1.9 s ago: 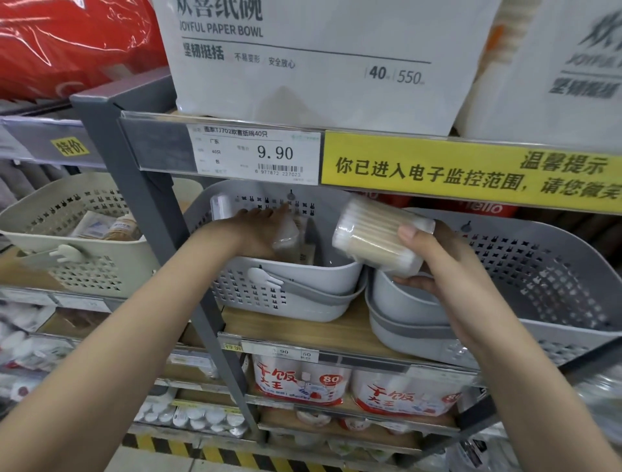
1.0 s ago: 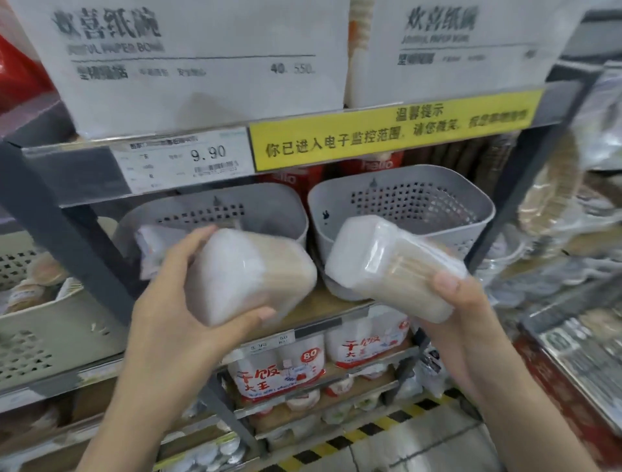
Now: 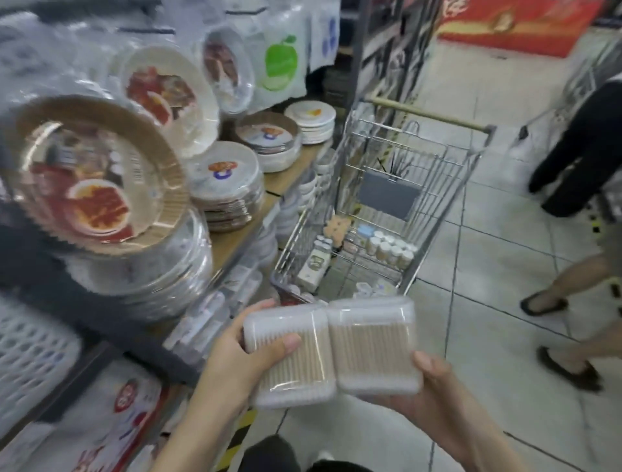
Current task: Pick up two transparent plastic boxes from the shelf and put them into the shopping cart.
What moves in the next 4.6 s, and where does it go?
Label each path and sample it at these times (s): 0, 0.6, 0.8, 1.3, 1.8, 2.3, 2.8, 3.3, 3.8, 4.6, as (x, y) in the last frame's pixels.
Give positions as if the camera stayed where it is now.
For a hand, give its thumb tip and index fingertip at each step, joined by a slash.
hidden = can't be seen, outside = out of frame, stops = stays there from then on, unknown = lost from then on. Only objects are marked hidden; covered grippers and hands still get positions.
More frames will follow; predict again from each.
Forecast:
rectangular clear cotton swab box: (374, 346) (372, 270) (365, 255) (363, 249) (333, 278) (331, 285) (333, 286) (334, 283) (334, 285) (339, 261)
rectangular clear cotton swab box: (290, 355) (326, 271) (323, 263) (311, 247) (313, 248) (324, 255) (344, 271) (342, 281) (342, 283) (347, 250)
left hand: (297, 353)/(282, 303) (335, 260)/(328, 252) (333, 253)/(326, 249) (311, 248)/(303, 234) (318, 255)/(309, 240) (324, 262)/(320, 245) (336, 275)/(343, 260) (337, 278)/(342, 272) (333, 279)/(337, 273) (326, 260)/(330, 257)
right hand: (401, 339)/(359, 326) (372, 278)/(367, 283) (367, 262)/(365, 270) (362, 261)/(377, 255) (332, 291)/(341, 277) (328, 298)/(338, 287) (339, 302)/(340, 287) (335, 293)/(345, 285) (340, 294)/(348, 289) (362, 279)/(361, 277)

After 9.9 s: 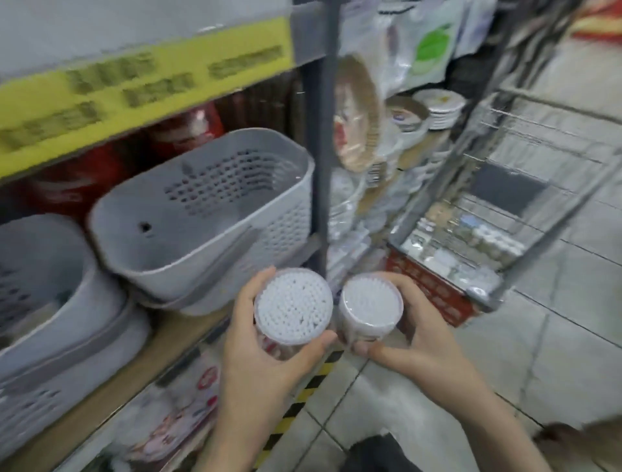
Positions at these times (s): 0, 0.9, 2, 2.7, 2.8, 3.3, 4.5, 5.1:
wide round cotton swab tub: (294, 309) (438, 215) (422, 228) (440, 219) (446, 221) (450, 241) stops
small round cotton swab tub: (369, 308) (522, 252) (450, 244) (480, 239) (483, 242) (463, 251) stops
left hand: (337, 348)/(283, 275) (449, 226)/(428, 200) (425, 239)/(416, 220) (446, 228)/(434, 212) (450, 230)/(440, 214) (449, 250)/(451, 235) (440, 231)/(440, 229) (448, 214)/(444, 208)
right hand: (350, 346)/(358, 284) (501, 264)/(514, 247) (439, 248)/(452, 244) (473, 241)/(490, 239) (474, 244)/(492, 241) (457, 255)/(466, 249) (478, 245)/(481, 243) (494, 238)/(486, 233)

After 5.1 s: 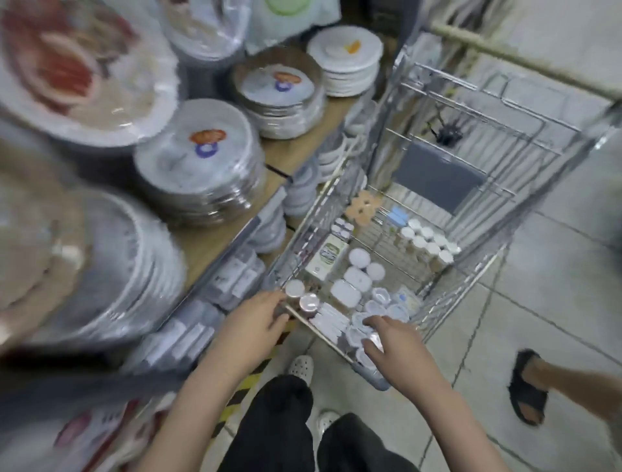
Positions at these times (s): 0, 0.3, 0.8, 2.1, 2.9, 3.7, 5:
left hand: (283, 311)/(287, 289) (157, 461)/(157, 429) outside unknown
right hand: (360, 332)/(357, 312) (281, 415)/(274, 396) outside unknown

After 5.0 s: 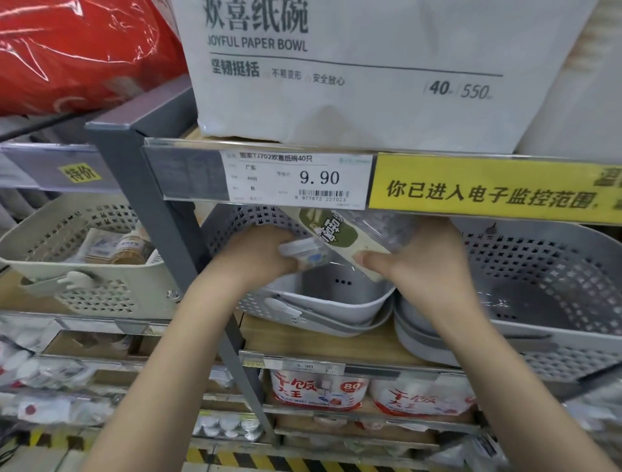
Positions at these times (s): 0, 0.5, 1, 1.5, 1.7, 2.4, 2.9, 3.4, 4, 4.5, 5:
large green-label floss pick pack: (345, 236) (386, 276) outside outside outside outside outside outside stops
small floss box with blue and yellow label: (306, 253) (307, 293) (540, 441) outside outside outside outside outside outside outside outside
left hand: (303, 265)/(301, 261) (285, 312)/(296, 275) outside/(558, 458) outside outside outside outside outside outside outside outside
right hand: (353, 252)/(390, 238) (431, 303)/(476, 263) outside outside outside outside outside outside outside outside outside

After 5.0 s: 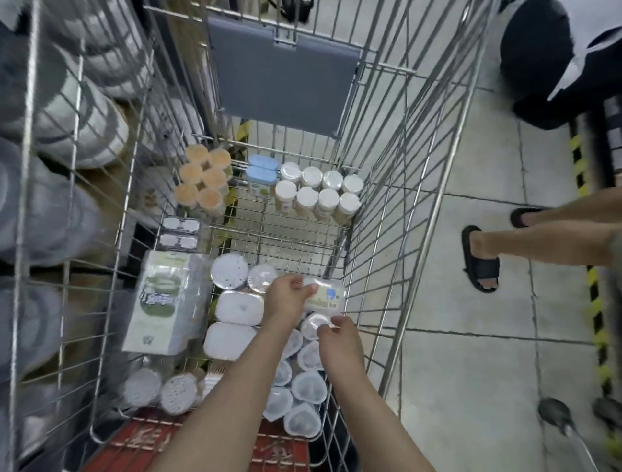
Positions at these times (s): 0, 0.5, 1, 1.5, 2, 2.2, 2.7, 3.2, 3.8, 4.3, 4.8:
left hand: (317, 285)/(302, 277) (317, 285)/(306, 271) (298, 291)/(291, 277) outside unknown
right hand: (325, 322)/(327, 315) (328, 319)/(331, 306) (326, 327)/(326, 311) outside/(296, 471) unknown

